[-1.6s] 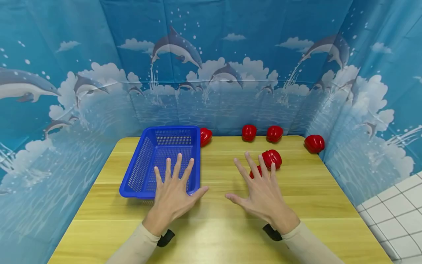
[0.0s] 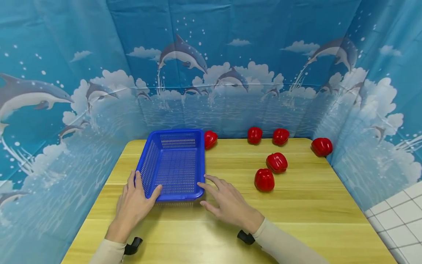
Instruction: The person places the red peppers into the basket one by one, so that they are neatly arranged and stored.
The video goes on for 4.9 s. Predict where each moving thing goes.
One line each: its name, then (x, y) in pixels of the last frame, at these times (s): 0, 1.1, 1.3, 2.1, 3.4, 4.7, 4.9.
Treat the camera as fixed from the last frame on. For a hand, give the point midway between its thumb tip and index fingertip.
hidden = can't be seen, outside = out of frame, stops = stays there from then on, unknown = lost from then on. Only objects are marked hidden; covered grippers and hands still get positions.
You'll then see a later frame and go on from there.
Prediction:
red bell pepper: (210, 139) (210, 139) (210, 139) (210, 139) (215, 147) (203, 128) (194, 128)
right hand: (206, 193) (224, 148) (225, 145) (216, 140) (223, 146) (208, 125) (200, 125)

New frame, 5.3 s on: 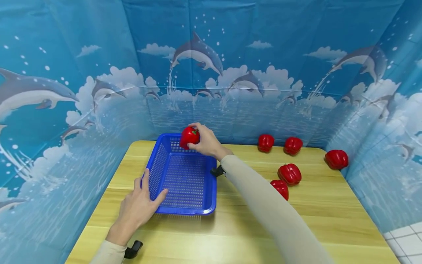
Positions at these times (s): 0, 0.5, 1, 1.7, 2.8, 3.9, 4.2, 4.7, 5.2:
red bell pepper: (190, 137) (177, 148) (172, 151) stops
right hand: (195, 135) (183, 146) (179, 150) (184, 149) (239, 167) (279, 186) stops

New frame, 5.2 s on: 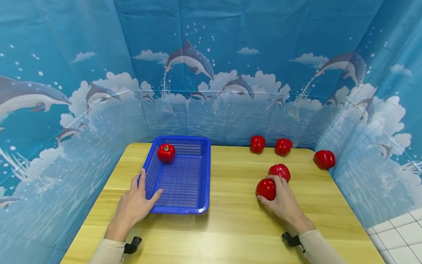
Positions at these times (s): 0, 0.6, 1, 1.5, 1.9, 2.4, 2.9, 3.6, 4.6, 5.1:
red bell pepper: (266, 189) (261, 186) (256, 186) (252, 183) (250, 181) (246, 179) (240, 177) (234, 172) (225, 163) (219, 159)
right hand: (270, 187) (265, 183) (261, 183) (256, 182) (253, 179) (246, 177) (240, 175) (235, 170) (225, 161) (220, 158)

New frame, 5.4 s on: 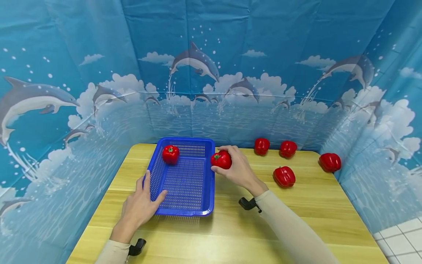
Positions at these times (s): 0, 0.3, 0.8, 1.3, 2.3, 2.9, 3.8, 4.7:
red bell pepper: (222, 160) (218, 159) (214, 157) (208, 155) (196, 153) (190, 154) (185, 159) (186, 156)
right hand: (221, 158) (217, 158) (213, 158) (208, 156) (199, 153) (194, 155) (190, 155) (193, 153)

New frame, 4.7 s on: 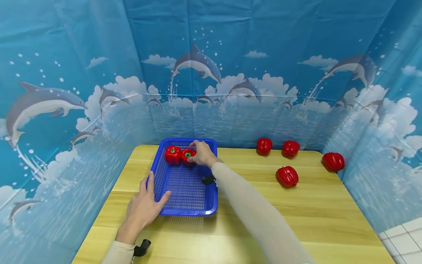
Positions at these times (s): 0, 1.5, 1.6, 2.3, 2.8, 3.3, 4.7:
right hand: (195, 153) (253, 160) (260, 160) (285, 167) (286, 170) (287, 173) (281, 173)

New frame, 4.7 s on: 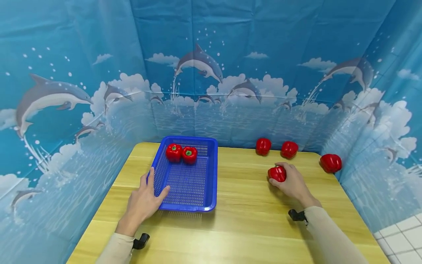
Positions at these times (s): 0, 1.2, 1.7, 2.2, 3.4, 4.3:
red bell pepper: (278, 175) (267, 171) (263, 171) (258, 170) (248, 168) (240, 164)
right hand: (279, 172) (269, 169) (267, 169) (262, 169) (251, 168) (243, 163)

